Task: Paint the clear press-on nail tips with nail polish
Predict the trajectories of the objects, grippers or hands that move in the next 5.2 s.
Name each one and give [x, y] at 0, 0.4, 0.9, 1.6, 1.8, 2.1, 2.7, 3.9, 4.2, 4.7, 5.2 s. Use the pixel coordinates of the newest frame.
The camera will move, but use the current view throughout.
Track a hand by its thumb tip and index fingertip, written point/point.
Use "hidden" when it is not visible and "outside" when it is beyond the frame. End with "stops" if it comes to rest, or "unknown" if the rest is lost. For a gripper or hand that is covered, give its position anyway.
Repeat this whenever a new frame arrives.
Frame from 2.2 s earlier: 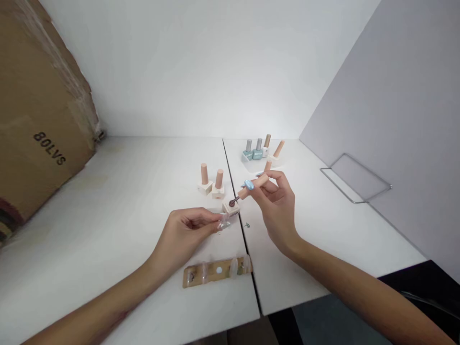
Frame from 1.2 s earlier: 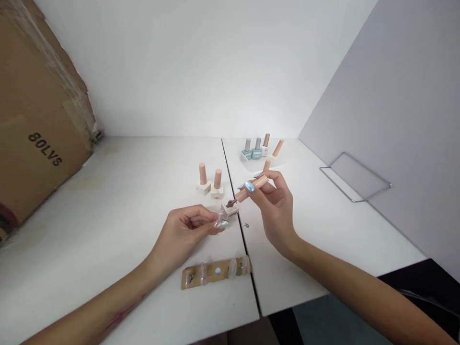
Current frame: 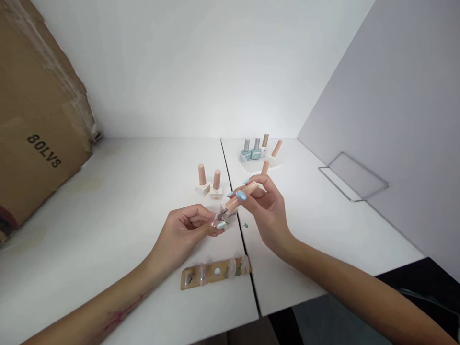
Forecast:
peach nail polish brush cap: [241, 196] [242, 201] [244, 202] [251, 189] [246, 202] [252, 189] [252, 189] [244, 198] [252, 188] [253, 190] [251, 195]
left hand: [223, 221]/[218, 227] [225, 223]/[223, 228] [225, 223]/[224, 228] [223, 223]/[222, 227] [223, 221]/[222, 225] [223, 222]/[222, 226] [222, 219]/[224, 216] [223, 219]/[221, 224] [222, 220]/[222, 223] stops
right hand: [239, 193]/[249, 188] [237, 199]/[250, 191] [237, 201]/[254, 192] [245, 188]/[260, 185] [239, 203]/[254, 191] [246, 187]/[260, 184] [248, 183]/[261, 181] [240, 196]/[253, 189] [247, 184]/[260, 182] [247, 188]/[260, 184] [244, 193]/[259, 186]

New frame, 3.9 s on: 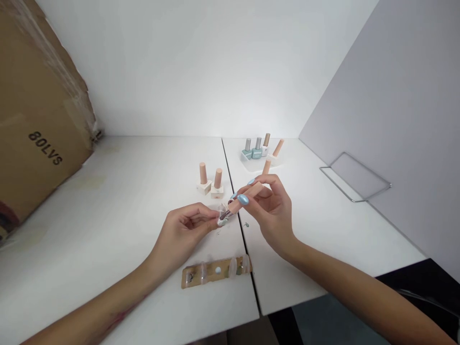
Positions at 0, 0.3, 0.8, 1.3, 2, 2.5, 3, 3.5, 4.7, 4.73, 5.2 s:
peach nail polish brush cap: [245, 197] [252, 188] [254, 190] [252, 195] [252, 187] [256, 184] stops
left hand: [224, 219]/[221, 223] [222, 219]/[223, 222] [220, 221]/[224, 221] [220, 220]/[224, 220] [222, 218]/[222, 219] [221, 216]/[221, 216] [216, 219]/[221, 216] [216, 216]/[214, 222] [217, 214]/[215, 218] [217, 214]/[214, 218] [216, 214]/[215, 213]
right hand: [240, 196]/[254, 189] [248, 184]/[261, 182] [248, 187]/[261, 183] [245, 192]/[260, 186] [247, 184]/[261, 184] [253, 180]/[264, 180] stops

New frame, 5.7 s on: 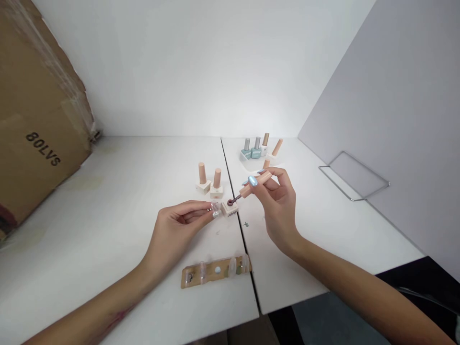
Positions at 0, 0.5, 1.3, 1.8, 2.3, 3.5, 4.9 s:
peach nail polish brush cap: [255, 184] [255, 184] [240, 204] [237, 203] [242, 199] [256, 187] [243, 197]
left hand: [216, 212]/[215, 207] [214, 211]/[213, 205] [216, 219]/[214, 221] [217, 219]/[215, 224] [217, 218]/[213, 223] [212, 205]/[214, 207] [217, 213]/[217, 214]
right hand: [252, 179]/[262, 179] [251, 179]/[263, 180] [234, 207]/[242, 201] [232, 206]/[240, 201] [238, 199]/[249, 193] [251, 184]/[263, 179] [236, 198]/[252, 190]

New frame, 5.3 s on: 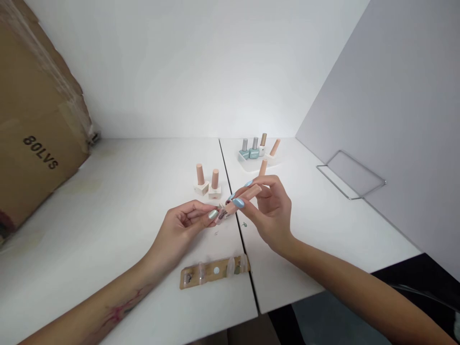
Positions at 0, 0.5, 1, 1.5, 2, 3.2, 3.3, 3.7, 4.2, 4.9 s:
peach nail polish brush cap: [243, 199] [245, 194] [250, 186] [253, 184] [251, 187] [251, 187] [250, 196] [253, 185] [250, 194] [244, 196]
left hand: [218, 214]/[218, 214] [218, 213]/[218, 214] [218, 212]/[218, 212] [210, 207]/[216, 202] [217, 210]/[216, 209] [222, 220]/[222, 213] [222, 222]/[223, 216] [219, 223]/[222, 219] stops
right hand: [237, 199]/[252, 190] [240, 191]/[254, 185] [245, 185]/[258, 181] [250, 180]/[260, 178] [248, 182]/[258, 178] [246, 186]/[260, 180] [244, 196]/[259, 186] [248, 185]/[262, 179] [243, 195]/[259, 186] [238, 196]/[253, 187]

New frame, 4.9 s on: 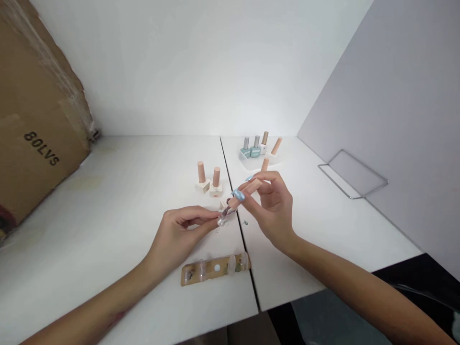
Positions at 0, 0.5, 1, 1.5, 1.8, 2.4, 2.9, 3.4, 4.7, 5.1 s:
peach nail polish brush cap: [244, 195] [249, 187] [251, 186] [251, 190] [251, 186] [248, 196] [245, 200] [244, 198] [246, 196] [251, 192]
right hand: [238, 194]/[253, 185] [244, 187]/[257, 181] [246, 184]/[259, 179] [245, 188]/[259, 182] [245, 185]/[259, 181] [241, 195]/[256, 186] [238, 202]/[253, 188] [238, 199]/[251, 188] [239, 196]/[251, 186] [245, 190]/[258, 184]

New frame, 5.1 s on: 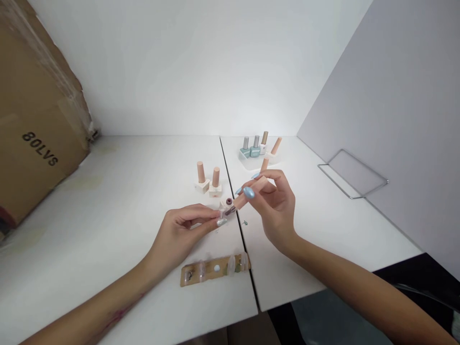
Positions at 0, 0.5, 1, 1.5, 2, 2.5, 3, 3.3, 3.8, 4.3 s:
peach nail polish brush cap: [251, 192] [247, 194] [243, 199] [241, 196] [242, 196] [246, 189] [248, 187] [243, 195] stops
right hand: [245, 190]/[258, 184] [241, 192]/[255, 184] [236, 199]/[252, 187] [234, 196]/[249, 188] [235, 193]/[250, 188] [242, 188]/[254, 183] [244, 183]/[255, 180] [239, 190]/[250, 185] [239, 192]/[250, 186] [236, 195]/[249, 188]

